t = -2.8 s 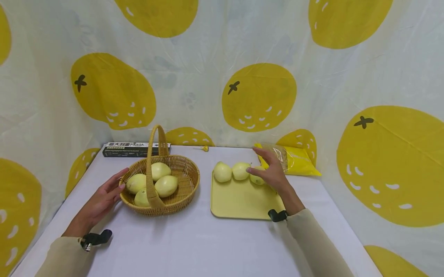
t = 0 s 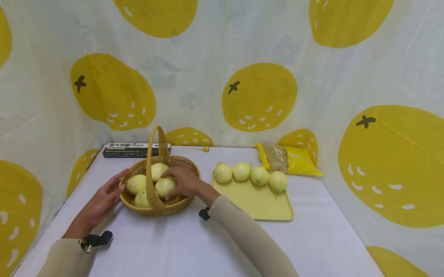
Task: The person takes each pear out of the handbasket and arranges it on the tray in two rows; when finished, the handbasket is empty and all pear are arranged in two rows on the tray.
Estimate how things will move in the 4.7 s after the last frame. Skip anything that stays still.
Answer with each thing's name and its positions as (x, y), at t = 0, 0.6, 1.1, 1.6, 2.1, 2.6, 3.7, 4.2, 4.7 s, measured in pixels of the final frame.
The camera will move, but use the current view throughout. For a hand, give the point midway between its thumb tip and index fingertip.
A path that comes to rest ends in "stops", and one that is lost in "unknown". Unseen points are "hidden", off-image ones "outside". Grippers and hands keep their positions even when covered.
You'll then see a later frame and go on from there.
pale yellow pear: (166, 187) (167, 184) (173, 178) (182, 172) (200, 174) (215, 181) (222, 194) stops
right hand: (167, 189) (168, 186) (174, 180) (183, 173) (203, 174) (218, 181) (224, 194) stops

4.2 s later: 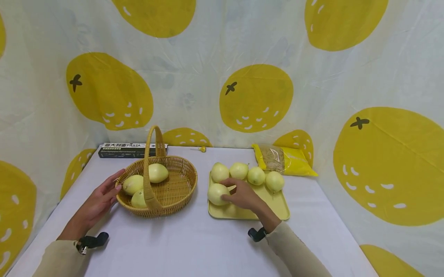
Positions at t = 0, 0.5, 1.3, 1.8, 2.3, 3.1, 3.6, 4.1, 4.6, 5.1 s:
pale yellow pear: (157, 173) (157, 173) (157, 173) (157, 173) (157, 173) (158, 173) (158, 174) (158, 177) (160, 180) (163, 182)
right hand: (224, 191) (224, 193) (218, 176) (194, 166) (173, 162) (157, 173) (160, 176) (157, 179) (159, 181) (165, 185)

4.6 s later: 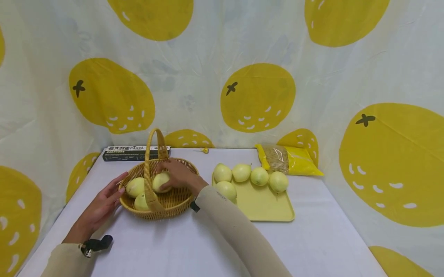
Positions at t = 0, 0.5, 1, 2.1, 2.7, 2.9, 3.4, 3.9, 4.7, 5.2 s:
pale yellow pear: (162, 182) (165, 184) (169, 184) (201, 175) (227, 179) (235, 181) (246, 190) (243, 196) stops
right hand: (161, 183) (167, 187) (171, 186) (202, 176) (228, 178) (236, 180) (248, 189) (245, 195) (246, 195) (235, 187)

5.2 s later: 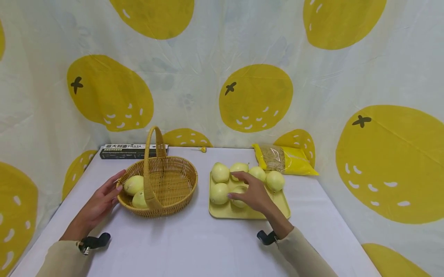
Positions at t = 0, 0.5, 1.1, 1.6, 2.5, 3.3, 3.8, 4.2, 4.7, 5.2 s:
pale yellow pear: (140, 200) (140, 200) (140, 200) (140, 200) (142, 199) (156, 186) (164, 182) (174, 177) (187, 175) (205, 174)
right hand: (233, 186) (205, 177) (173, 176) (154, 184) (142, 198) (155, 189) (164, 181) (174, 176) (189, 173) (208, 172)

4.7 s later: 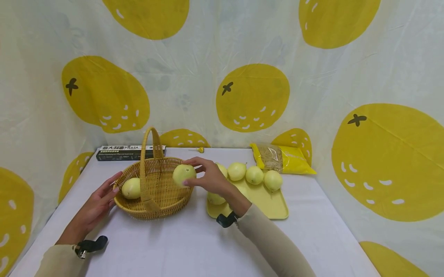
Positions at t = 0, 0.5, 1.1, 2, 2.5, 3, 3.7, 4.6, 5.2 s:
pale yellow pear: (185, 175) (202, 175) (224, 175) (255, 185) (260, 190) (259, 194) (259, 196) (259, 199) (257, 192)
right hand: (186, 174) (205, 173) (229, 173) (261, 183) (265, 190) (264, 195) (262, 198) (263, 195) (264, 190)

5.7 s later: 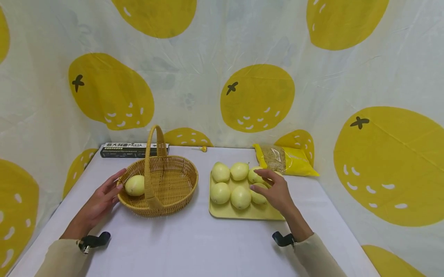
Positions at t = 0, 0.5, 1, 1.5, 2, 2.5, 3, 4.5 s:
pale yellow pear: (135, 185) (135, 185) (135, 185) (135, 185) (135, 185) (135, 185) (135, 185) (152, 175)
right hand: (257, 179) (230, 171) (200, 168) (171, 165) (154, 166) (140, 175) unknown

